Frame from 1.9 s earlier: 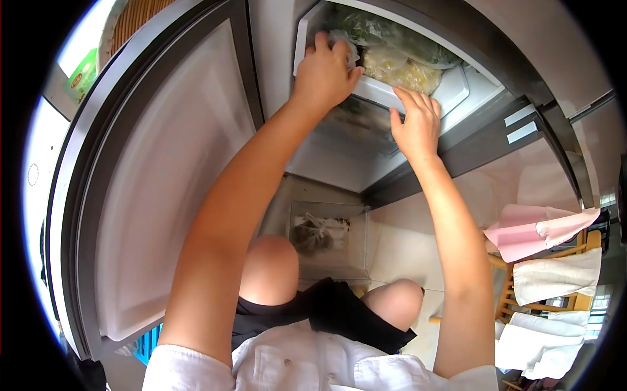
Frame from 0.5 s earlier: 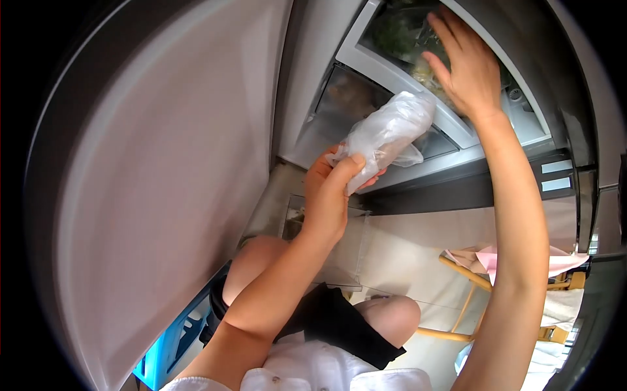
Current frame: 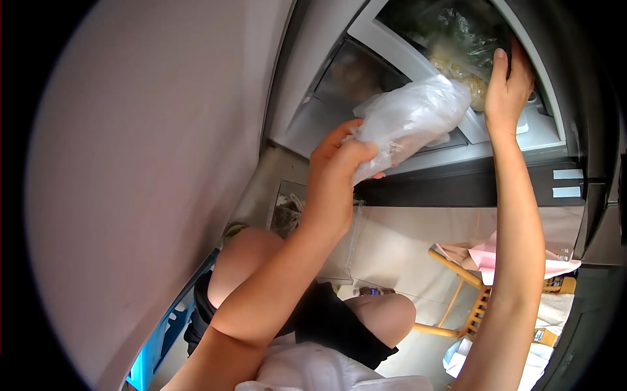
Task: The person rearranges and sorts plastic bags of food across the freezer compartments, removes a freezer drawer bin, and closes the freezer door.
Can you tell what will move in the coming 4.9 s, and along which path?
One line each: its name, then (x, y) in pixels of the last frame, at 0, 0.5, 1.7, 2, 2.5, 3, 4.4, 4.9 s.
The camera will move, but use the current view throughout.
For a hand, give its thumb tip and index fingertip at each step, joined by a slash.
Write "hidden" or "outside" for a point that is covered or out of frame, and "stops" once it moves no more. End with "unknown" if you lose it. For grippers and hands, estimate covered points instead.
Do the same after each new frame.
white plastic bag of pale food: (407, 121) (413, 123) (410, 111) (428, 153) (450, 248) (369, 340) hidden hidden
bag of green vegetables: (458, 35) (462, 42) (496, 55) hidden hidden hidden (489, 69) (481, 58)
left hand: (364, 140)/(369, 124) (363, 135)/(379, 127) (346, 126)/(376, 131) (377, 132)/(410, 141) (428, 257)/(440, 225) (401, 217)/(404, 196) (477, 15)/(474, 5) (484, 35)/(498, 33)
right hand: (495, 50)/(509, 34) (491, 56)/(504, 45) (501, 113)/(511, 97) (462, 156)/(439, 132) (479, 247)/(472, 220) (378, 341)/(375, 338) (487, 168)/(511, 139) (487, 54)/(503, 35)

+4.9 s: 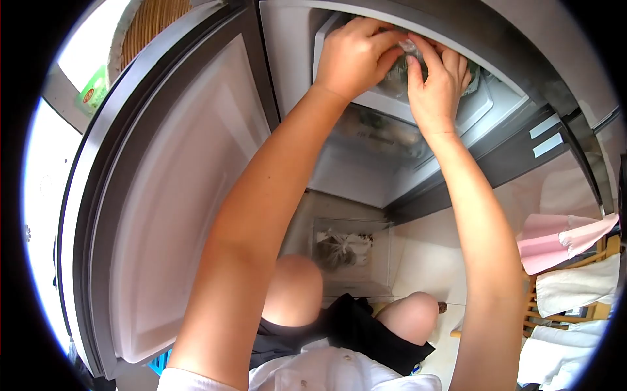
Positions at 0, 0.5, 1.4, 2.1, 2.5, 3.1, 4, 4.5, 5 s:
bag of green vegetables: (402, 68) (398, 58) (415, 60) (418, 52) (407, 43) (416, 46) (376, 37) (387, 42) (397, 46)
left hand: (394, 48)/(402, 38) (383, 45)/(380, 33) (407, 72)/(380, 24) (407, 63)/(389, 20) (395, 50)/(373, 19) (434, 50)/(390, 14) (374, 72)/(343, 35) (359, 59)/(349, 35) (368, 63)/(363, 22)
right hand: (410, 60)/(412, 35) (417, 62)/(417, 35) (444, 59)/(460, 49) (455, 71)/(457, 47) (443, 73)/(448, 46) (454, 76)/(465, 49) (406, 53)/(393, 28) (417, 65)/(404, 26) (432, 71)/(420, 39)

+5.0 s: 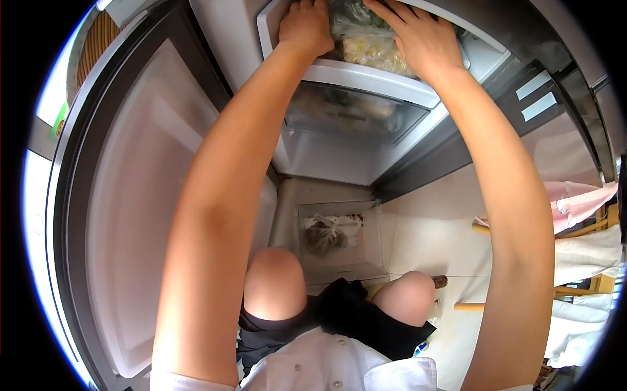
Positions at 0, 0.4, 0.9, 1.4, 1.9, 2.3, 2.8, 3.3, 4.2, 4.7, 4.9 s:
bag of green vegetables: (355, 15) (363, 23) (371, 30) (369, 23) (307, 24) (329, 26) (364, 33) stops
knotted clear bag of dark food: (325, 236) (325, 236) (325, 236) (325, 236) (325, 236) (325, 236) (329, 239) (321, 233) (332, 237) (339, 150) (330, 98)
left hand: (325, 38)/outside (354, 24)/outside (383, 10)/outside outside (341, 8)/outside (338, 7)/outside (330, 237)/(335, 230) (329, 243)/(330, 226) (352, 247)/(342, 239) (352, 201)/(344, 208) (347, 134)/(327, 122)
right hand: (395, 36)/(377, 2) (407, 39)/(393, 0) (396, 43)/(445, 23) (410, 50)/(453, 20) (457, 249)/(479, 228) (424, 305)/(433, 297) (407, 335)/(414, 331) (396, 347)/(402, 343) (455, 279)/(460, 270) (397, 189)/(374, 160) (378, 107)/(349, 90)

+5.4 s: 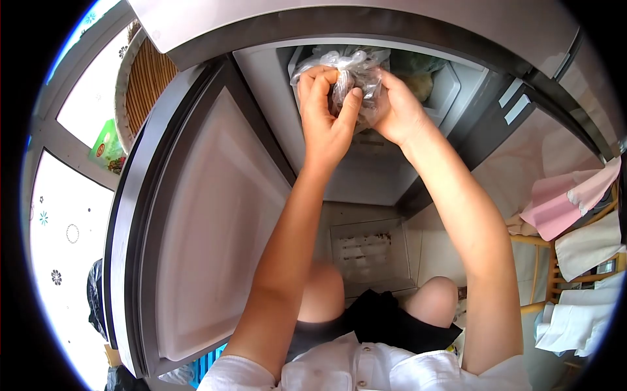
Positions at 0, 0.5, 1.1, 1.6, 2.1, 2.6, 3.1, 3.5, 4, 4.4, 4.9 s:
knotted clear bag of dark food: (345, 88) (333, 83) (330, 60) (336, 58) (329, 57) (349, 56) (343, 67) (346, 67) (343, 58) (340, 62) (317, 56)
left hand: (360, 92)/(346, 80) (351, 95)/(300, 94) (342, 67)/(303, 58) (365, 79)/(311, 53) (352, 70)/(301, 42) (368, 60)/(333, 30) (359, 90)/(334, 54) (364, 89)/(342, 49) (356, 76)/(333, 35) (350, 79)/(329, 34) (319, 68)/(312, 41)
right hand: (371, 64)/(346, 68) (357, 44)/(348, 55) (340, 66)/(367, 39) (353, 70)/(364, 44) (345, 64)/(361, 40) (371, 81)/(380, 51) (408, 106)/(416, 73) (402, 104)/(407, 72) (408, 114)/(413, 82) (425, 195)/(423, 172) (453, 342)/(456, 338)

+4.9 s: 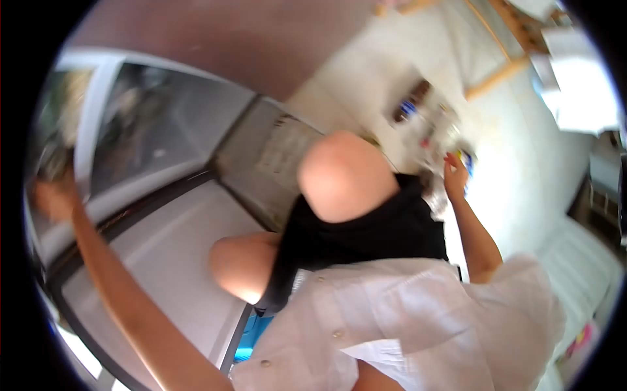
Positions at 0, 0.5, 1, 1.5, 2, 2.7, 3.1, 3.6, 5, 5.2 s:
white plastic bag of pale food: hidden (446, 170) (440, 172) (440, 171) (443, 179) (452, 165) (447, 154) (439, 149) (66, 197) (63, 179)
knotted clear bag of dark food: (55, 164) (45, 173) (42, 176) (44, 180) (44, 186) hidden hidden hidden (51, 155) (47, 155)
left hand: (64, 162)/(43, 174) (53, 168)/(39, 183) (56, 174)/(40, 195) (54, 179)/(38, 201) (55, 183)/(39, 204) unknown
right hand: (447, 161)/(448, 154) (456, 181)/(458, 176) (436, 168)/(446, 160) (433, 165)/(437, 162) (435, 173)/(447, 168) (466, 173)/(464, 171) (440, 167)/(456, 151) (433, 158)/(453, 150) (60, 199)/(59, 187) (59, 188)/(58, 170)

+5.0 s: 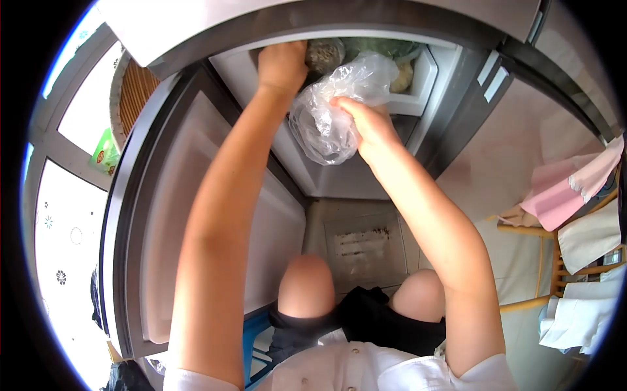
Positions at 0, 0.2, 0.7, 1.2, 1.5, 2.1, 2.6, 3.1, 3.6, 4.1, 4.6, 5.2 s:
white plastic bag of pale food: (338, 106) (332, 89) (334, 82) (331, 66) (329, 73) (323, 69) (326, 71) (325, 77) (334, 72) (316, 71) stops
knotted clear bag of dark food: (324, 55) (326, 50) (316, 50) (312, 47) (312, 47) (312, 47) (312, 47) (312, 47) (312, 47) (312, 47) (312, 47) hidden
clear plastic freezer drawer bin: (364, 250) (364, 250) (364, 250) (364, 250) (364, 250) (364, 250) (364, 250) (364, 250) (364, 250) (364, 250) (359, 250) (381, 261)
left hand: (303, 61)/(299, 40) (302, 58)/(299, 43) (302, 60)/(289, 38) (293, 80)/(294, 67) (289, 79)/(290, 68) (319, 90)/(304, 75) (316, 92)/(302, 81) (319, 97)/(303, 69) (323, 86)/(316, 57) (337, 158)/(305, 121) (341, 262)/(347, 230) (324, 280)/(322, 257)
right hand: (335, 98)/(336, 90) (320, 84)/(330, 75) (318, 78)/(352, 75) (325, 76)/(339, 75) (329, 91)/(315, 81) (340, 77)/(323, 70) (335, 91)/(321, 74) (356, 99)/(336, 74) (332, 86)/(326, 59) (413, 263)/(423, 253) (397, 268)/(398, 258) (428, 253)/(423, 244)

